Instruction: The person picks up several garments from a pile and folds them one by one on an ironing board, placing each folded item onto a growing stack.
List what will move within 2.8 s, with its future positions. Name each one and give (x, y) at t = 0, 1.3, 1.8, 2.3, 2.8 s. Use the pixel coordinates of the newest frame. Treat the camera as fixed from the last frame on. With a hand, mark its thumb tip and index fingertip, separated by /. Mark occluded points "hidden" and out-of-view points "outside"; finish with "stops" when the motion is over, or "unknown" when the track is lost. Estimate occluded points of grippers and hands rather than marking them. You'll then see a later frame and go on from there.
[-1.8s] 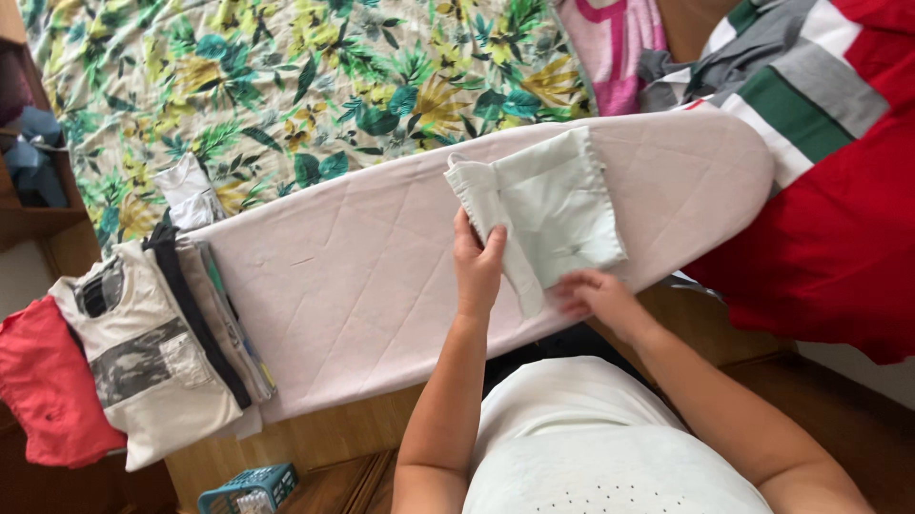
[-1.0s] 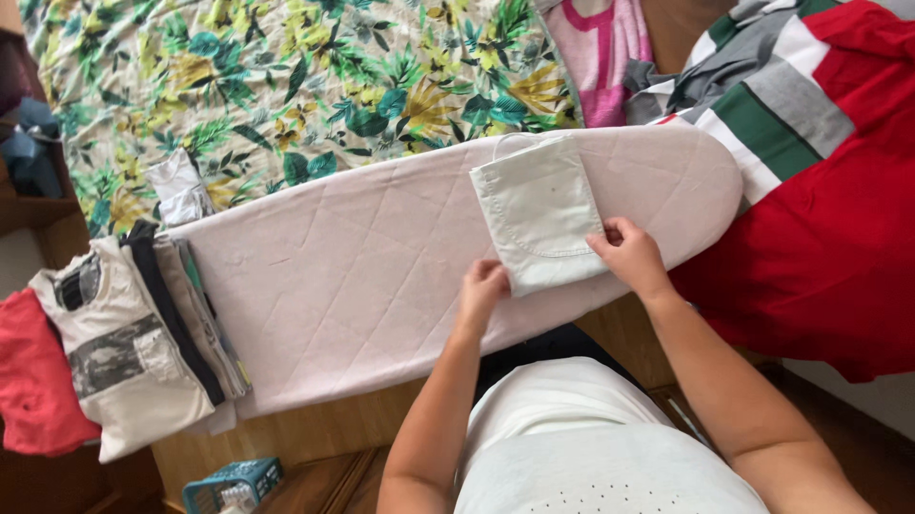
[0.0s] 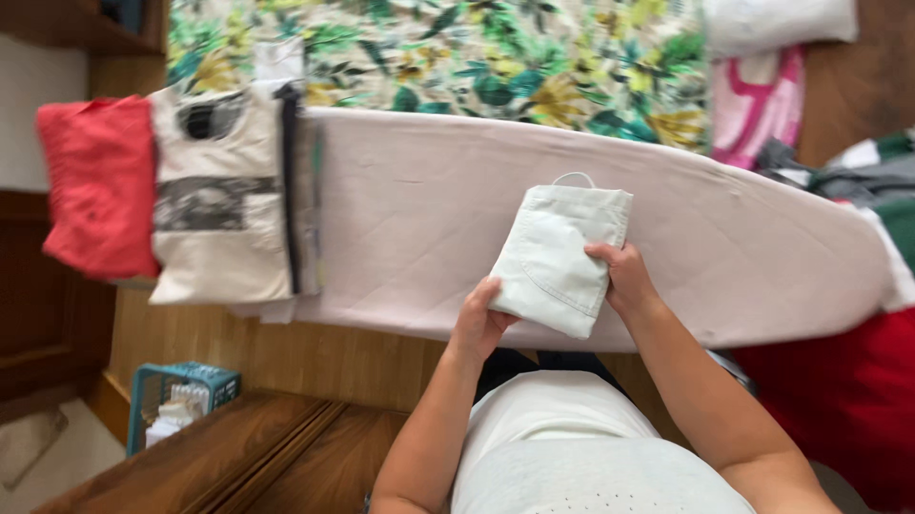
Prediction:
pale mint shorts: (563, 257) (206, 193) (206, 193) hidden hidden
red t-shirt: (844, 407) (844, 407) (844, 407) (844, 407) (867, 334)
left hand: (500, 280)/(509, 270) (260, 248)/(261, 243) (480, 252)/(486, 250) (705, 324)/(708, 326) (778, 334)/(776, 341)
right hand: (576, 243)/(582, 232) (285, 231)/(288, 211) (516, 240)/(512, 233) (872, 346)/(875, 341) outside

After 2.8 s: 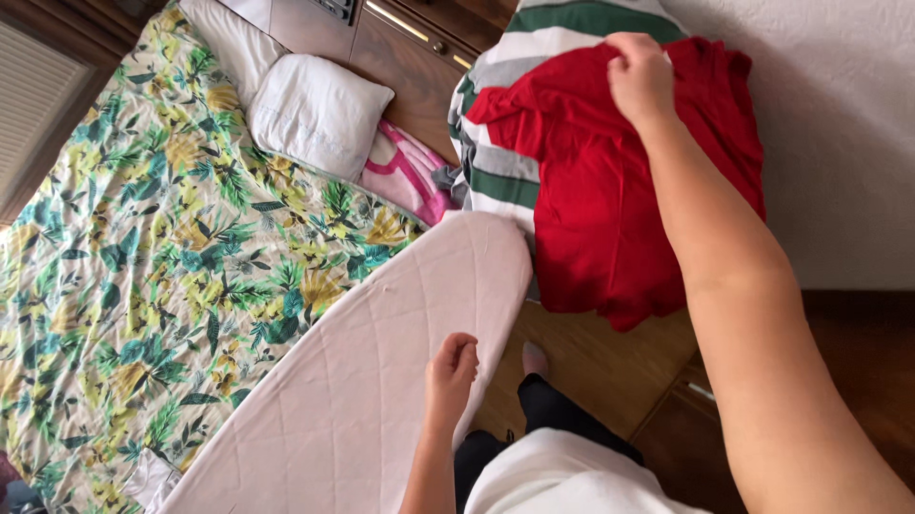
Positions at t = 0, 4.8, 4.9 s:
red t-shirt: (629, 171) (233, 271) (264, 267)
left hand: (469, 349)/(477, 349) outside outside

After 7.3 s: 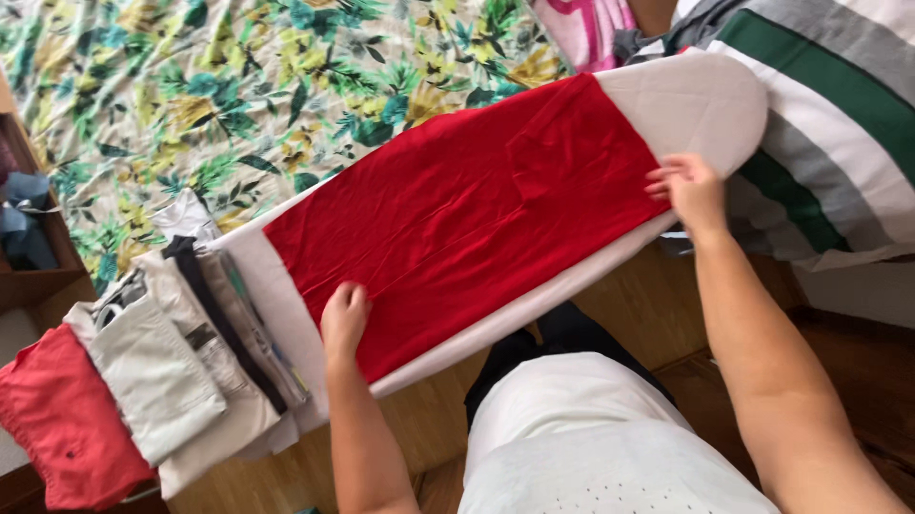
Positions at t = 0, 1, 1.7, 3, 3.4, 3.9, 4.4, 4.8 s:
red t-shirt: (469, 217) (474, 214) (476, 218) (485, 212) (499, 235) (495, 245) (484, 248) (492, 235)
left hand: (367, 292)/(369, 292) (607, 230)/(614, 210) (431, 222)/(435, 211) (293, 257)/(292, 258) (344, 318)/(343, 316) (332, 302)/(325, 286) (504, 194)/(495, 190) (529, 192)/(522, 189)
right hand: (668, 180)/(665, 158) (652, 142)/(634, 158) (612, 92)/(613, 82) (635, 58)/(625, 43) (663, 151)/(654, 140) (632, 170)/(639, 169) (638, 165)/(646, 159) (642, 149)/(641, 133)

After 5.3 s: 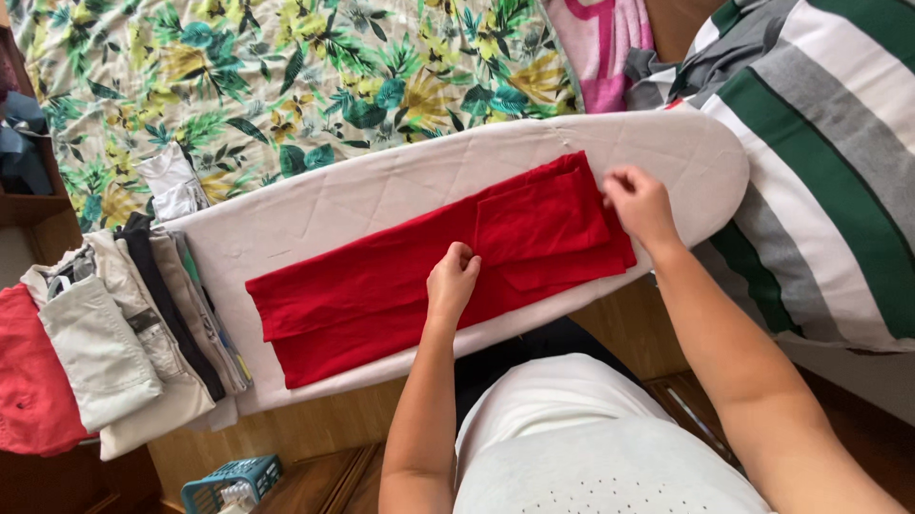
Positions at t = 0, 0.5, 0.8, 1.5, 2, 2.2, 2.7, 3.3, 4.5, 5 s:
red t-shirt: (446, 271) (446, 271) (447, 273) (435, 281) (440, 279) (437, 277) (448, 282) (456, 288) (432, 283) (432, 283)
left hand: (477, 260)/(471, 258) (471, 271)/(472, 272) (467, 269)/(470, 264) (584, 200)/(560, 197) (602, 197)/(564, 195) (582, 199)/(560, 196) (550, 213)/(554, 206) (575, 196)/(579, 197) (536, 264)/(545, 260) (334, 301)/(338, 291)
right hand: (601, 187)/(600, 182) (577, 150)/(582, 149) (604, 154)/(605, 147) (557, 244)/(561, 231) (605, 249)/(625, 242) (585, 255)/(599, 249) (599, 278)/(609, 263) (652, 290)/(653, 275) (590, 267)/(588, 237) (625, 243)/(623, 231)

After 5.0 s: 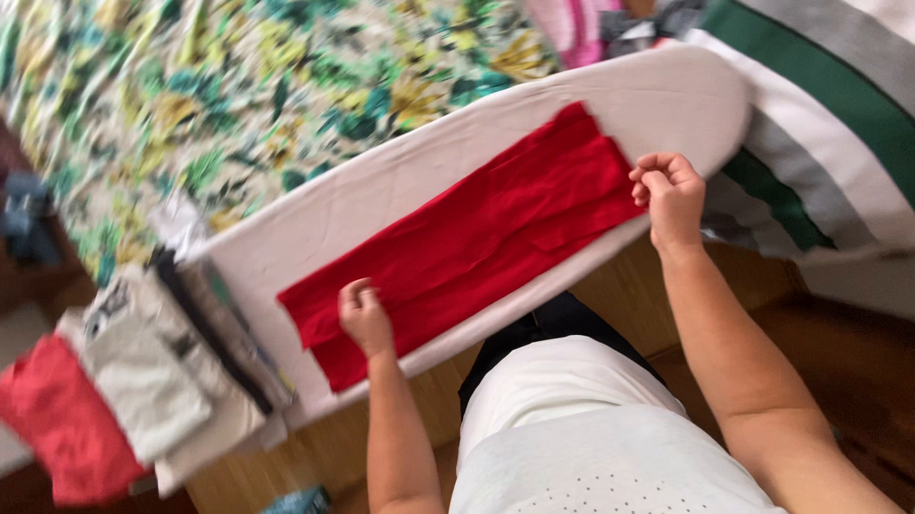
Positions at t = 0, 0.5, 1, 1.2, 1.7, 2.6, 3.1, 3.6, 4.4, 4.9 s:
red t-shirt: (465, 246) (468, 250) (457, 261) (441, 267) (499, 219) (536, 200) (544, 199) (436, 220) (337, 275) (355, 256)
left hand: (365, 295)/(367, 284) (334, 333)/(323, 341) (326, 343)/(313, 328) (312, 353)/(288, 332) (547, 207)/(508, 163) (478, 295)/(478, 292) (494, 291)/(484, 292) (402, 303)/(393, 301) (366, 373)/(370, 372) (309, 296)/(307, 297)
right hand: (643, 179)/(638, 166) (483, 226)/(473, 222) (417, 193)/(415, 201) (450, 253)/(452, 256) (591, 157)/(567, 179) (599, 125)/(591, 121) (455, 200)/(442, 188) (388, 165)/(362, 153) (433, 269)/(419, 271) (368, 219)/(374, 203)

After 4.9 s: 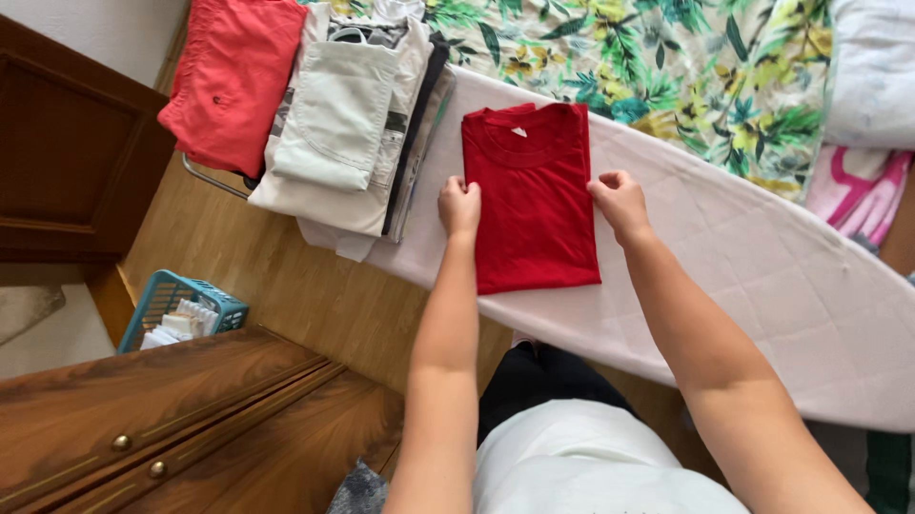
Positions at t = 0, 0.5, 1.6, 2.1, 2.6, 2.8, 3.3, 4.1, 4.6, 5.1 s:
red t-shirt: (532, 197) (525, 205) (313, 129) (329, 123) stops
green, grey and white striped sweater: (865, 464) (865, 464) (865, 464) (865, 464) (865, 464) (865, 464) (865, 464) outside outside (693, 227)
left hand: (469, 187)/(463, 185) (494, 192)/(488, 176) (264, 178)/(246, 173) (393, 224)/(399, 225) (541, 252)/(544, 250) (604, 290)/(605, 286) (824, 434)/(817, 428) (873, 462)/(853, 464) (793, 391)/(789, 394) (560, 209)/(564, 207)
right hand: (587, 185)/(598, 179) (545, 169)/(551, 153) (321, 23)/(316, 18) (454, 152)/(452, 149) (618, 273)/(614, 267) (671, 316)/(665, 308) (913, 510)/outside outside outside (625, 342)/(619, 329)

